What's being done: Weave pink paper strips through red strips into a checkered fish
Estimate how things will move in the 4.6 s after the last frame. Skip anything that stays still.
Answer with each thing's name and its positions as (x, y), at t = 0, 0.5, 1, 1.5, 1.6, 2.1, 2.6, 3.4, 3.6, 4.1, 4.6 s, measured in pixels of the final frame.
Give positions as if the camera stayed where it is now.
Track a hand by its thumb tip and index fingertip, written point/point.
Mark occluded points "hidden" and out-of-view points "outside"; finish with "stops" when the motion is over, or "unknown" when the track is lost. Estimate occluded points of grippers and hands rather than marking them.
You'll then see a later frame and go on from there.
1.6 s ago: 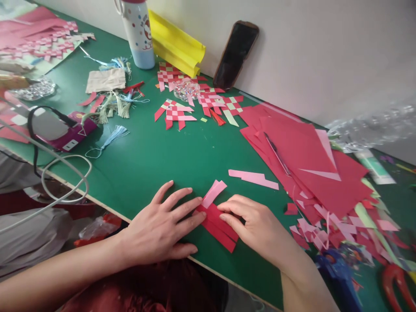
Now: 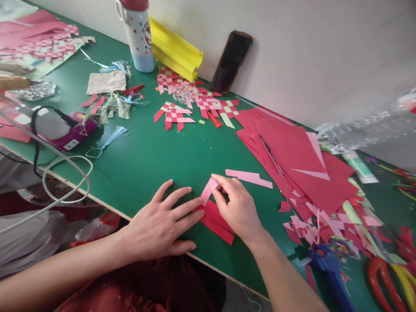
red and pink paper weave: (213, 218) (213, 216) (213, 216) (214, 217) (213, 217) (214, 216) (215, 217) (206, 211) (201, 213) (193, 231) (223, 237)
left hand: (197, 245)/(204, 213) (196, 245)/(203, 213) (196, 245)/(204, 213) (197, 244)/(204, 213) (196, 244)/(204, 213) (196, 245)/(204, 212) (197, 245)/(205, 212) (196, 246)/(206, 207) (194, 245)/(204, 202) (162, 213)/(189, 188) (202, 255)/(219, 214)
right hand: (214, 187)/(210, 176) (215, 204)/(211, 203) (218, 198)/(214, 198) (217, 188)/(212, 177) (216, 186)/(211, 177) (216, 186)/(216, 170) (226, 207)/(225, 213) (192, 249)/(207, 212) (188, 241)/(201, 207) (189, 255)/(187, 235) (228, 227)/(223, 220)

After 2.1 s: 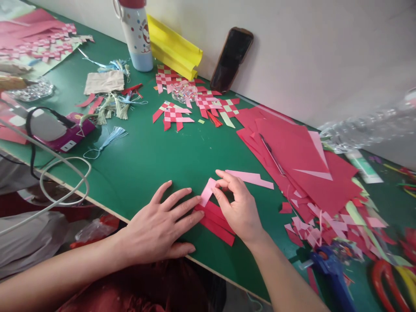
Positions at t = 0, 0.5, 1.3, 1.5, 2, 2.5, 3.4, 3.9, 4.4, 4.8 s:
red and pink paper weave: (213, 218) (214, 218) (205, 213) (200, 215) (192, 233) (222, 240) (229, 198) (232, 198) (227, 198) (228, 197)
left hand: (195, 248)/(203, 214) (196, 247)/(204, 213) (195, 248)/(205, 209) (193, 248)/(203, 204) (161, 215)/(187, 190) (200, 260)/(218, 217) (221, 182)/(207, 191) (221, 186)/(212, 190) (222, 186)/(212, 189) (225, 190)/(214, 191)
right hand: (215, 187)/(215, 170) (225, 209)/(224, 215) (191, 251)/(206, 214) (186, 244)/(200, 209) (188, 258)/(186, 237) (227, 230)/(222, 222) (222, 191)/(214, 190) (225, 191)/(218, 193) (228, 189)/(214, 193) (221, 194)/(214, 193)

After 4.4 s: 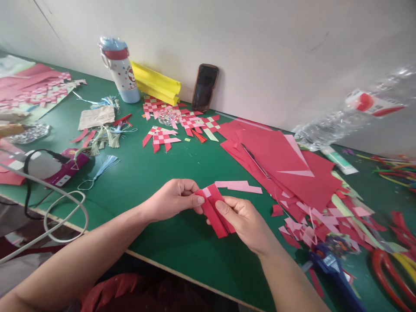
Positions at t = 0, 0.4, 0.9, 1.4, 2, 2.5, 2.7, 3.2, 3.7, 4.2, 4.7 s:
red and pink paper weave: (216, 209) (216, 208) (216, 206) (216, 205) (221, 211) (220, 221) (220, 228) (221, 210) (217, 246) stops
left hand: (208, 199)/(201, 202) (211, 202)/(203, 204) (211, 199)/(205, 201) (209, 196)/(205, 199) (212, 206)/(203, 207) (213, 212)/(204, 213) (212, 217)/(204, 218) (195, 206)/(208, 196) (192, 270)/(202, 252) (198, 288)/(210, 255) (201, 297)/(210, 258)
right hand: (214, 200)/(204, 206) (208, 206)/(205, 206) (209, 205)/(205, 203) (211, 204)/(206, 207) (216, 209)/(211, 211) (211, 227)/(207, 214) (210, 221)/(205, 219) (229, 218)/(221, 210) (227, 254)/(223, 224) (236, 267)/(229, 247) (236, 258)/(227, 239)

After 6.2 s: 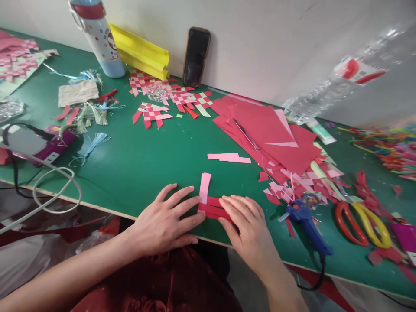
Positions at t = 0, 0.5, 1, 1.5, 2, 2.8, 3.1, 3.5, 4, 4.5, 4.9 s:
right hand: (222, 216)/(218, 201) (235, 214)/(229, 200) (213, 206)/(207, 199) (222, 207)/(214, 198) (213, 211)/(206, 206) (215, 205)/(211, 201) (217, 198)/(212, 192) (216, 197)/(212, 198) (216, 197)/(212, 197) (212, 201)/(210, 198) (212, 201)/(210, 198)

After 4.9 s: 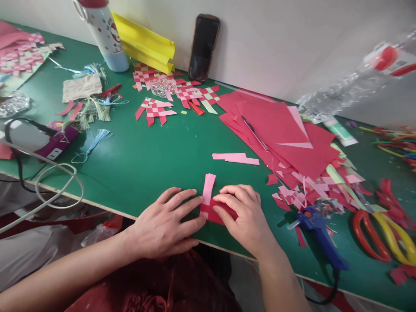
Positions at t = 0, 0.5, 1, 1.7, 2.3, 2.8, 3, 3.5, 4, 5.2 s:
left hand: (198, 240)/(205, 219) (198, 240)/(205, 219) (195, 244)/(207, 217) (189, 257)/(218, 220) (191, 258)/(208, 203) (193, 261)/(209, 212) (193, 266)/(209, 217) (196, 264)/(210, 215) (203, 257)/(212, 214) (188, 239)/(205, 215)
right hand: (216, 204)/(213, 201) (234, 210)/(227, 198) (224, 220)/(217, 207) (226, 221)/(219, 208) (225, 222)/(219, 208) (226, 222)/(219, 209) (225, 222)/(218, 209) (236, 232)/(230, 209) (223, 234)/(218, 213) (222, 236)/(219, 219)

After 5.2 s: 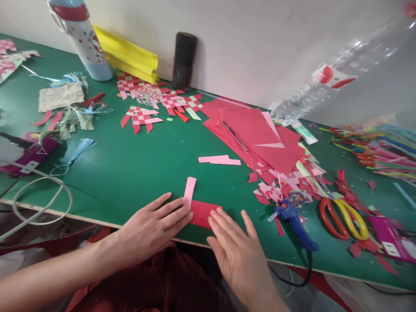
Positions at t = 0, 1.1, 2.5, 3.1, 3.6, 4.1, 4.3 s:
folded pink paper strip: (224, 160) (225, 165) (226, 217) (233, 217) (243, 211) (242, 202) (241, 204)
left hand: (179, 242)/(194, 216) (179, 236)/(188, 219) (177, 241)/(188, 218) (176, 243)/(189, 221) (183, 230)/(190, 215) (184, 225)/(190, 218) (183, 226)/(192, 218)
right hand: (211, 233)/(207, 217) (226, 166)/(227, 167) (230, 220)/(231, 220) (237, 219)/(238, 220) (246, 214)/(247, 213) (213, 234)/(212, 211) (207, 239)/(209, 214)

